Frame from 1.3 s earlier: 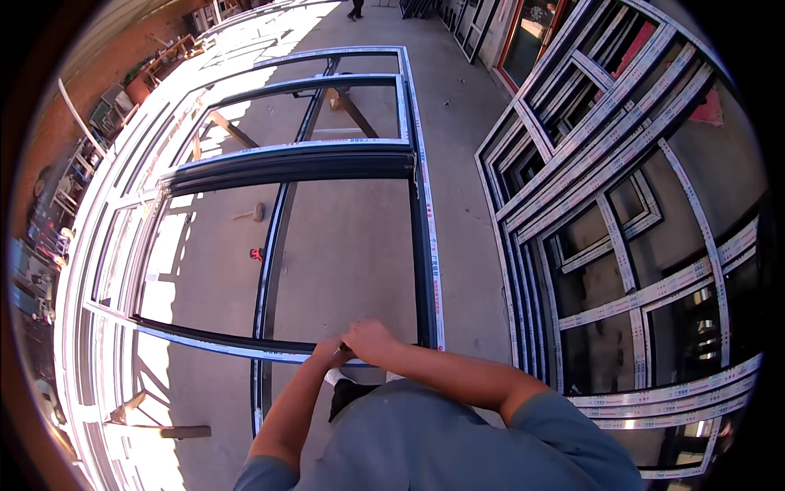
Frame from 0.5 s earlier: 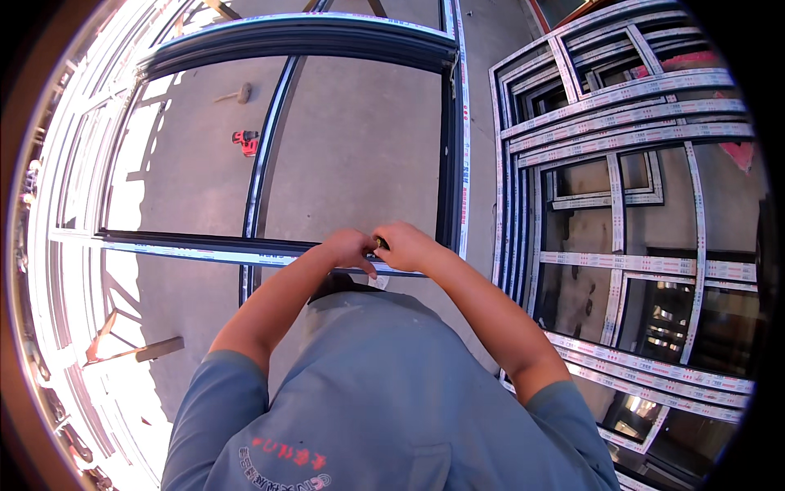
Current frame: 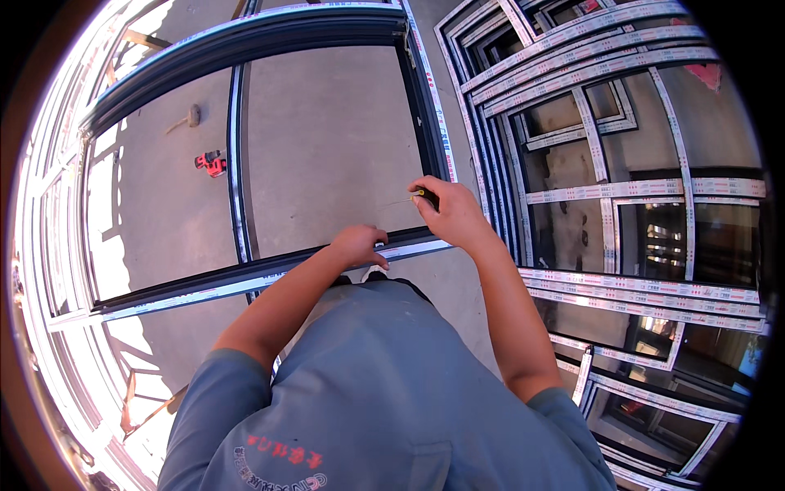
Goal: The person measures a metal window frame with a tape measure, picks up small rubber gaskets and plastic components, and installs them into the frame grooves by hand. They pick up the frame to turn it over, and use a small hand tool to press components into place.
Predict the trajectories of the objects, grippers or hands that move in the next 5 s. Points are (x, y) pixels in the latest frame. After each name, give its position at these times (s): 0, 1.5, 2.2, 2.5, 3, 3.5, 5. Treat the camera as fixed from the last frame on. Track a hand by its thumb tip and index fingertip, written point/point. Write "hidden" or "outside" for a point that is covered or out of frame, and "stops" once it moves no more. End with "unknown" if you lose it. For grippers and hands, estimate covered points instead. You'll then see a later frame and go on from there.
black and yellow screwdriver: (418, 194) (551, 273) (561, 207) (560, 121) (509, 46) (462, 6) outside
black window sash with handle: (239, 37) (239, 37) (239, 37) (239, 37) (239, 37) (239, 37) (252, 17)
left hand: (385, 269)/(381, 245) (459, 237)/(422, 234) (455, 180)/(435, 196) (511, 100)/(513, 122) (496, 47)/(504, 48) outside outside
right hand: (417, 201)/(415, 188) (547, 273)/(545, 268) (554, 206)/(552, 203) (565, 131)/(561, 121) (530, 43)/(526, 37) (479, 5)/outside outside

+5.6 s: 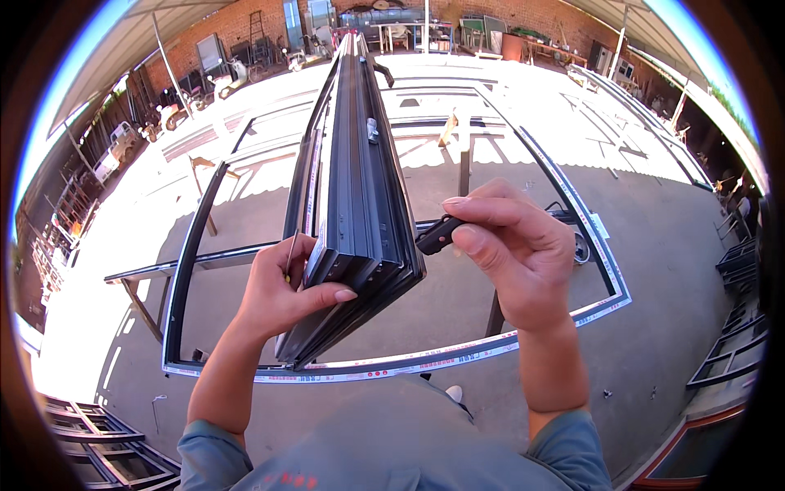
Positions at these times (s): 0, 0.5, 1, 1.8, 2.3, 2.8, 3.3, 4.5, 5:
black and yellow screwdriver: (291, 255) (193, 250) (150, 243) (161, 204) (155, 209) (155, 209) (154, 204) hidden hidden
black window sash with handle: (350, 203) (314, 184) (282, 175) (284, 162) (286, 166) (284, 162) (284, 162) (292, 166) (296, 170)
small black plastic piece: (437, 234) (256, 221) (197, 215) (190, 208) (190, 208) (185, 211) (189, 208) hidden hidden
left hand: (350, 292)/(328, 263) (225, 281)/(229, 247) (171, 269)/(188, 235) (175, 241)/(192, 247) (170, 245)/(188, 248) (171, 252)/(183, 248) (167, 243)/(186, 245) (186, 264)/(193, 257) (192, 267)/(193, 256)
right hand: (457, 234)/(449, 208) (187, 225)/(171, 217) (138, 234)/(130, 225) unknown

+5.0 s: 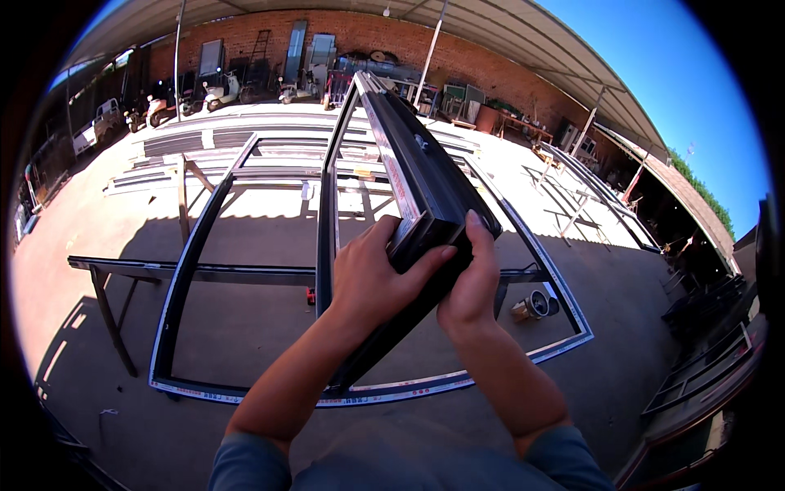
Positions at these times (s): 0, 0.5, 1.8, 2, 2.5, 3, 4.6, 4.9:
black and yellow screwdriver: hidden hidden outside outside outside (85, 391) (128, 342) (116, 351)
black window sash with handle: (399, 203) (380, 207) (212, 278) (209, 284) (208, 286) (195, 273) (199, 251) (198, 269)
left hand: (445, 253)/(401, 247) (427, 266)/(389, 246) outside outside (139, 489)/outside (87, 386)/(87, 397) (141, 285)/(149, 291) (168, 295)/(183, 294)
right hand: (476, 213)/(441, 207) (450, 253)/(413, 235) (135, 314)/(157, 327) (159, 345)/(182, 353) (174, 365)/(196, 375) (166, 359)/(181, 360) (125, 340)/(132, 343) (118, 352)/(124, 357)

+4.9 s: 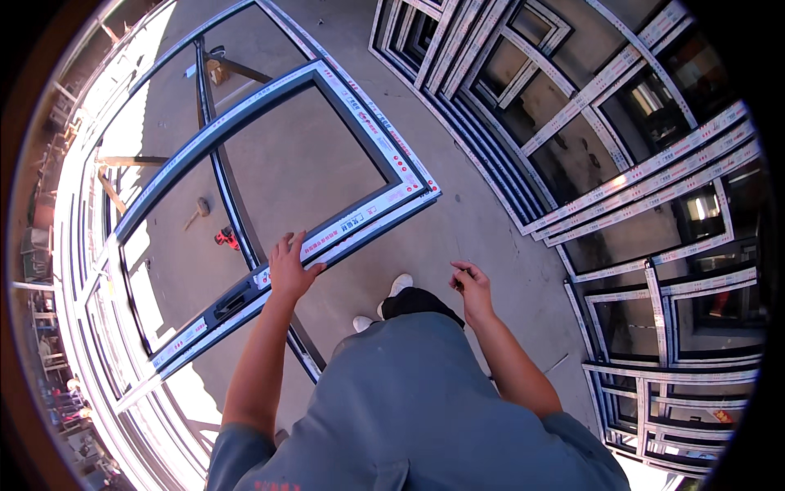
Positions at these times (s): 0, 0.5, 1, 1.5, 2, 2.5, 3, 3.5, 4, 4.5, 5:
black and yellow screwdriver: (459, 280) (444, 265) (467, 284) (449, 289) (452, 295) (440, 277) (426, 241) (397, 201) (396, 201) (423, 220) (398, 232)
black window sash with handle: (258, 196) (267, 188) (293, 171) (298, 172) (294, 174) (291, 174) (296, 166) (297, 159) stops
left hand: (321, 267)/(302, 233) (336, 256)/(314, 223) (394, 211)/(378, 186) (390, 208)/(373, 188) (392, 204)/(370, 191) (363, 229)/(350, 200) (359, 225)/(342, 201) (360, 222)/(342, 198) (359, 222)/(341, 198) (361, 212)/(340, 199) (352, 179)/(335, 186)
right hand: (457, 271)/(452, 262) (442, 259)/(436, 256) (463, 276)/(458, 274) (449, 280)/(445, 279) (451, 288)/(446, 288) (437, 270)/(435, 269) (422, 229)/(419, 225) (384, 191)/(390, 192) (383, 191)/(387, 192) (417, 207)/(418, 205) (393, 237)/(400, 233)

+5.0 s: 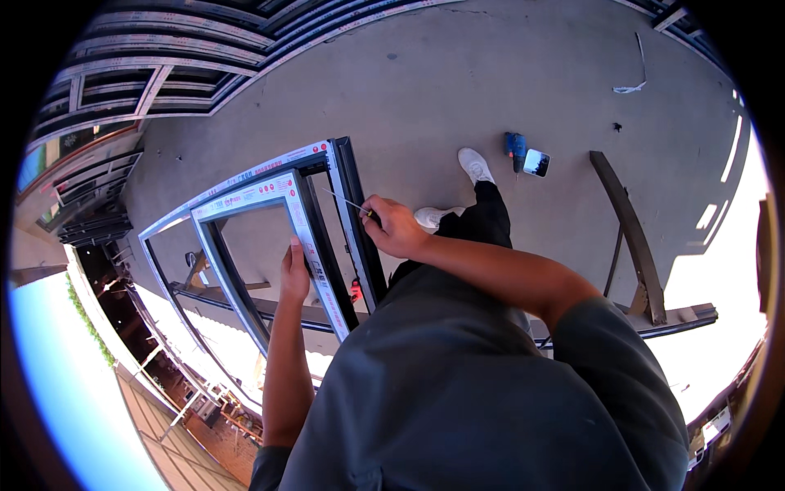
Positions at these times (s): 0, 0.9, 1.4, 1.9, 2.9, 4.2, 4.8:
black and yellow screwdriver: (363, 210) (364, 205) (368, 236) (382, 232) (385, 280) (403, 324) (389, 328)
black window sash with handle: (267, 276) (267, 272) (270, 263) (271, 257) (277, 330) (315, 313) (319, 322)
left hand: (293, 237)/(305, 239) (302, 234)/(313, 245) (309, 227)/(316, 233) (303, 225)/(315, 234) (385, 304)/(364, 293) (392, 324)/(394, 315) (371, 333)/(373, 319)
right hand: (366, 219)/(365, 207) (362, 215)/(367, 209) (378, 247)/(374, 239) (390, 245)/(386, 236) (382, 283)/(389, 283) (342, 227)/(320, 221) (302, 237)/(313, 205)

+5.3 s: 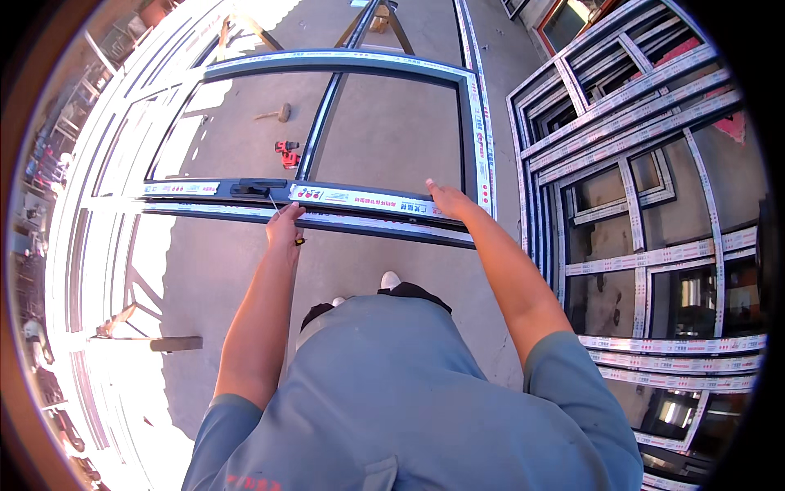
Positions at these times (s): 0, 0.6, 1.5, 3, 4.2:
black and yellow screwdriver: (287, 225) (258, 211) (250, 167) (238, 160) (247, 160)
black window sash with handle: (313, 125) (315, 135) (343, 119) (348, 116) (351, 111)
left hand: (294, 204)/(296, 206) (248, 177)/(267, 180) (253, 159)/(256, 161) (238, 147)/(248, 147) (252, 155)/(258, 156)
right hand: (430, 180)/(437, 195) (435, 183)/(440, 197) (457, 306)/(457, 298) (397, 227)/(404, 208) (434, 293)/(453, 285)

